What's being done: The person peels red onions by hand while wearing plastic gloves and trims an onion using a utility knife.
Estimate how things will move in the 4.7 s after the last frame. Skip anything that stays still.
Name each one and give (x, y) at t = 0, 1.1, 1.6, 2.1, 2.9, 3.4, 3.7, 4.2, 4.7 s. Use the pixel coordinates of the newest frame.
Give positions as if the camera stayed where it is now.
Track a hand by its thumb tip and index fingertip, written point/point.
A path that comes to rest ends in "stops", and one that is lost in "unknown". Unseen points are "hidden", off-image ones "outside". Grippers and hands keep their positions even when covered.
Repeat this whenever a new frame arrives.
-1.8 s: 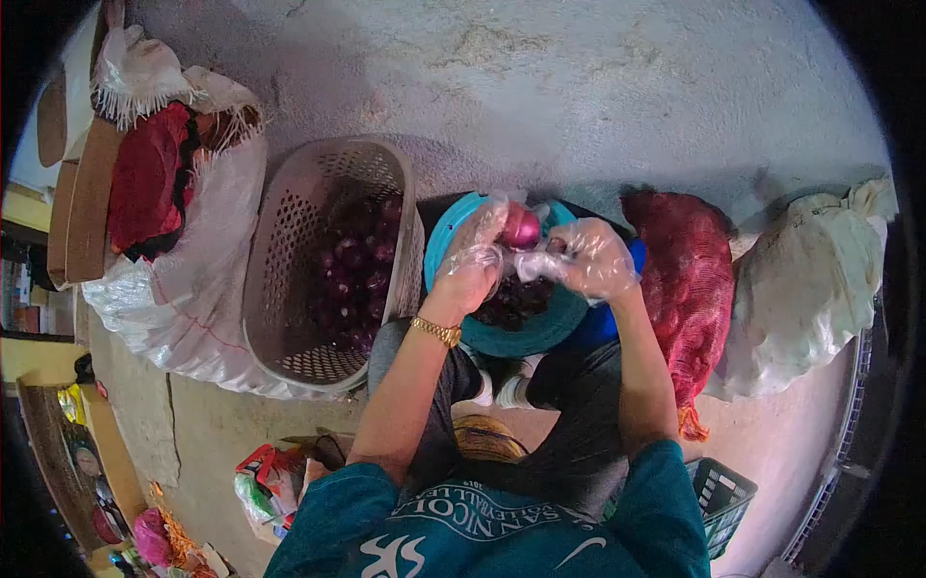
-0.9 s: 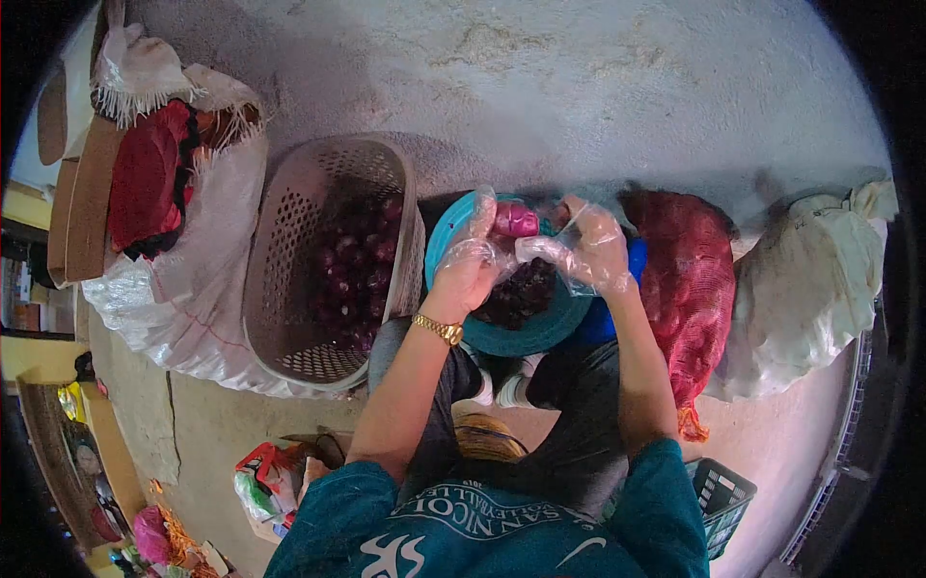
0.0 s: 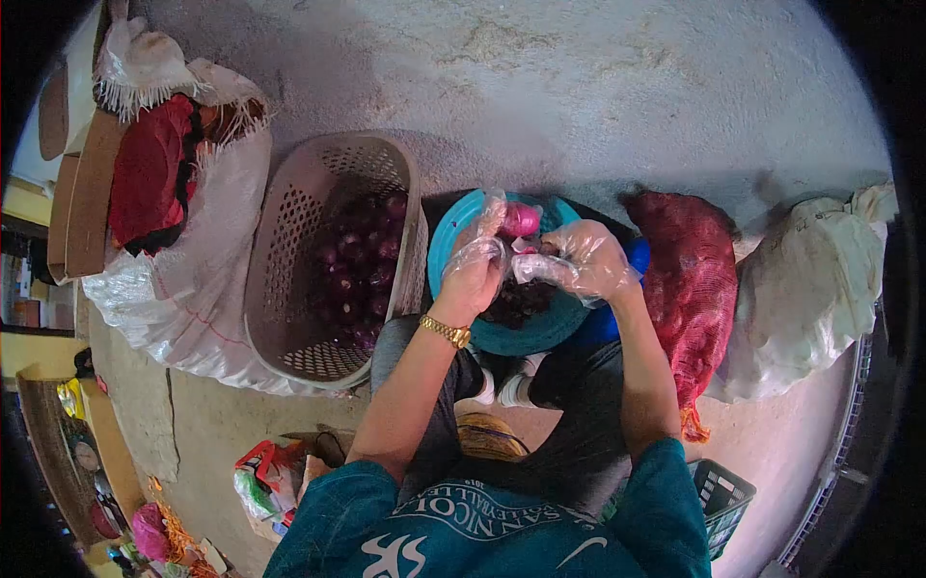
red onion: (519, 221) (485, 205) (515, 220) (517, 219) stops
small utility knife: (541, 249) (565, 232) (548, 226) stops
left hand: (493, 206)/(505, 202) (456, 199)/(469, 192) (488, 203)/(509, 196) (496, 203)/(519, 197) (503, 207)/(523, 196) stops
right hand: (529, 269)/(555, 259) (557, 245)/(584, 238) (535, 258)/(558, 215) (531, 251)/(559, 228) (534, 249)/(559, 229) (532, 253)/(557, 229) (534, 250)/(558, 227) (531, 248)/(555, 245) (541, 251)/(560, 224)

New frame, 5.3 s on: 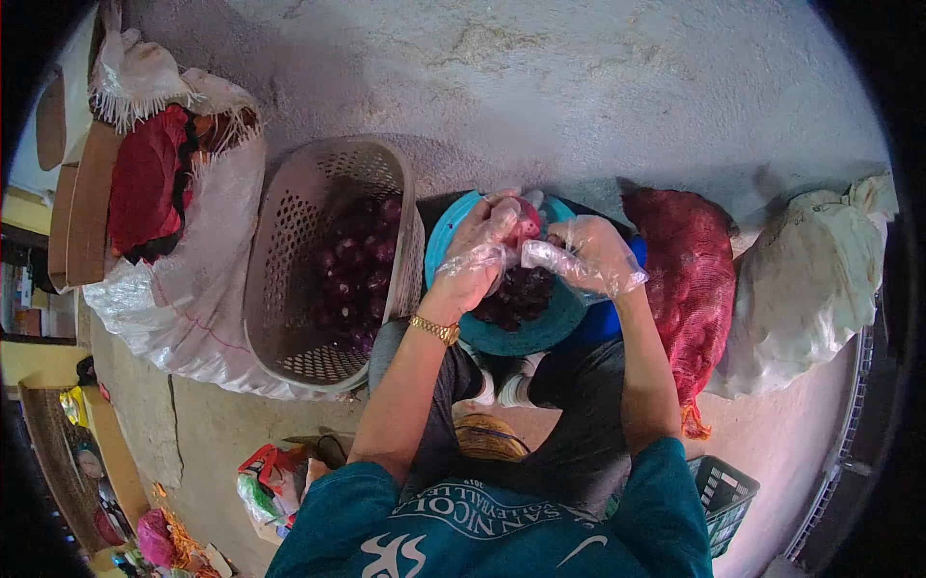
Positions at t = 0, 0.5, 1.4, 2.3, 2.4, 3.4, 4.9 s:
red onion: (522, 224) (494, 212) (518, 224) stops
left hand: (509, 213)/(521, 198) (470, 195)/(483, 182) (500, 207)/(518, 193) (498, 205)/(519, 192) (500, 206)/(521, 191) (503, 210)/(519, 191) (507, 211)/(524, 191)
right hand: (532, 255)/(553, 250) (539, 276)/(569, 262) (533, 246)/(558, 223) (539, 247)/(560, 217) (540, 245)/(561, 215) (540, 247)/(564, 214) (544, 241)/(563, 233)

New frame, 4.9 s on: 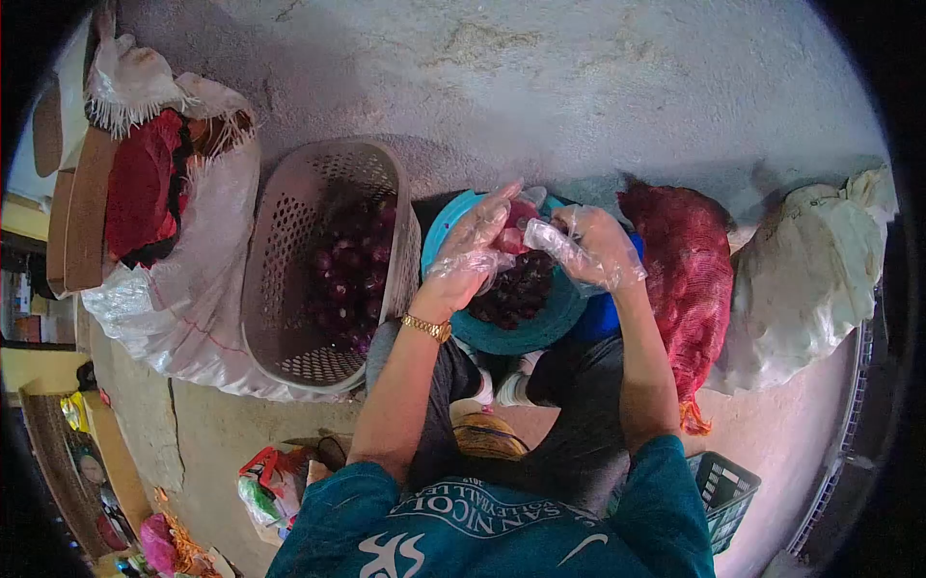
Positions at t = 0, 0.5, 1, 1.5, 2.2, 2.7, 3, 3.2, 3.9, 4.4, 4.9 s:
red onion: (517, 225) (515, 225) (516, 223) (517, 223) (522, 227) (508, 221) (503, 221) (505, 223) (489, 216) (508, 219) (506, 218)
small utility knife: (557, 225) (557, 230) (553, 223) (552, 224) (557, 232) (537, 255) (547, 234) (550, 228) (552, 223) (539, 225) (540, 227)
left hand: (501, 210)/(518, 189) (498, 207)/(516, 189) (497, 206)/(515, 190) (495, 205)/(513, 190) (506, 209)/(520, 194) (490, 203)/(506, 191) (474, 196)/(496, 190) (477, 196)/(500, 194) (456, 198)/(479, 193) (479, 203)/(506, 193) (483, 200)/(510, 192)
right hand: (538, 239)/(558, 230) (536, 248)/(565, 236) (535, 246)/(558, 219) (539, 242)/(558, 218) (535, 246)/(564, 244) (529, 275)/(552, 260) (539, 260)/(561, 231) (539, 254)/(563, 221) (538, 245)/(565, 220) (524, 251)/(546, 221) (523, 238)/(544, 229)

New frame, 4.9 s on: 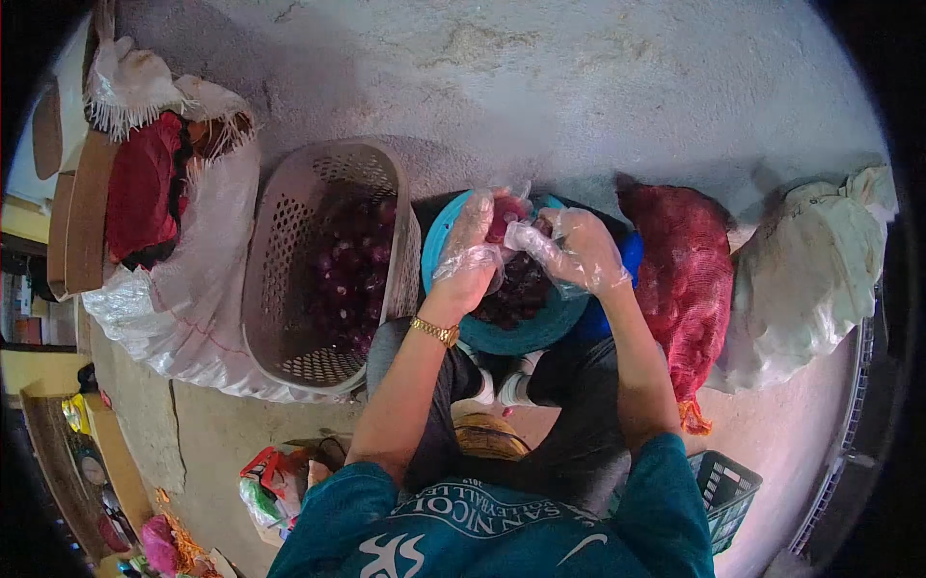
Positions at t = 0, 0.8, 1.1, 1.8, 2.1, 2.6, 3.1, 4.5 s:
red onion: (505, 218) (492, 215) (480, 213) (508, 228) (507, 227) (498, 214) (481, 209) (508, 218)
small utility knife: (540, 227) (531, 263) (546, 244) (539, 225) (537, 230) (540, 239) hidden (543, 221)
left hand: (482, 201)/(509, 192) (472, 198)/(487, 191) (449, 194)/(470, 189) (481, 198)/(515, 198) (480, 199)/(512, 196) (482, 202)/(490, 183) (459, 193)/(470, 184) (489, 205)/(502, 186)
right hand: (522, 238)/(543, 229) (523, 283)/(540, 268) (531, 263)/(555, 246) (519, 256)/(548, 224) (518, 256)/(541, 226) (526, 256)/(548, 244) (542, 224)/(550, 218) (523, 238)/(542, 231)

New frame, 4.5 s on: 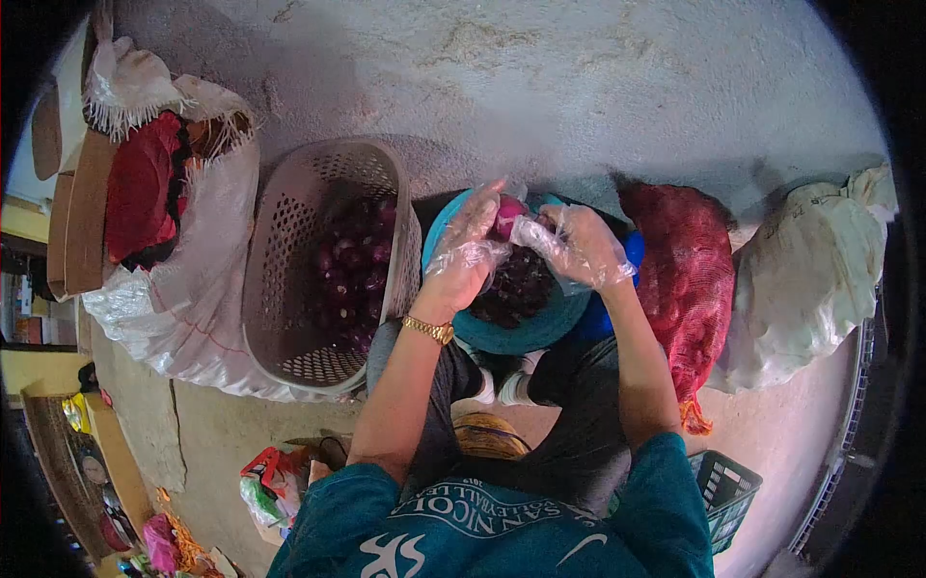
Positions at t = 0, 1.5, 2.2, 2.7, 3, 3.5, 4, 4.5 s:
left hand: (490, 204)/(503, 186) (486, 201)/(497, 185) (500, 207)/(508, 188) (505, 214)/(511, 198) (497, 210)/(497, 197) (499, 211)/(506, 195) (506, 219)/(509, 197) (502, 214)/(504, 205)
right hand: (524, 238)/(544, 230) (525, 246)/(546, 233) (528, 233)/(553, 218) (536, 239)/(554, 229) (519, 256)/(546, 248) (526, 236)/(553, 211) (527, 237)/(550, 242) (528, 234)/(553, 243)

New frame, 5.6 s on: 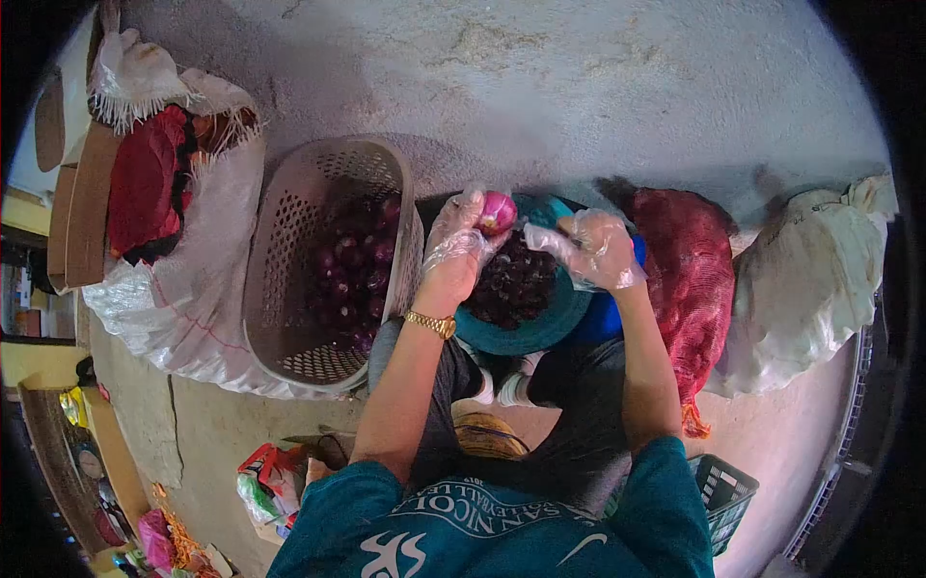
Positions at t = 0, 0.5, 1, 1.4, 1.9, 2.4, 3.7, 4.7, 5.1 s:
red onion: (495, 212) (492, 217) (511, 222) (510, 220) (513, 224) (510, 225) (518, 224) (515, 225) (504, 218)
small utility knife: (561, 230) (555, 224) (542, 224) (540, 224) (544, 229) (530, 254) (548, 225) (545, 234) (533, 255)
left hand: (475, 199)/(478, 191) (470, 201)/(478, 195) (510, 213)/(517, 200) (501, 208)/(513, 198) (497, 209)/(506, 197) (488, 208)/(495, 201) (500, 211)/(514, 202) (506, 211)/(515, 199) (481, 199)/(501, 196)
right hand: (546, 247)/(566, 233) (537, 250)/(564, 222) (522, 250)/(553, 223) (526, 247)/(544, 221) (527, 244)/(547, 242) (515, 274)/(528, 263) (527, 253)/(550, 222) (525, 246)/(552, 251) (522, 270)/(523, 258)

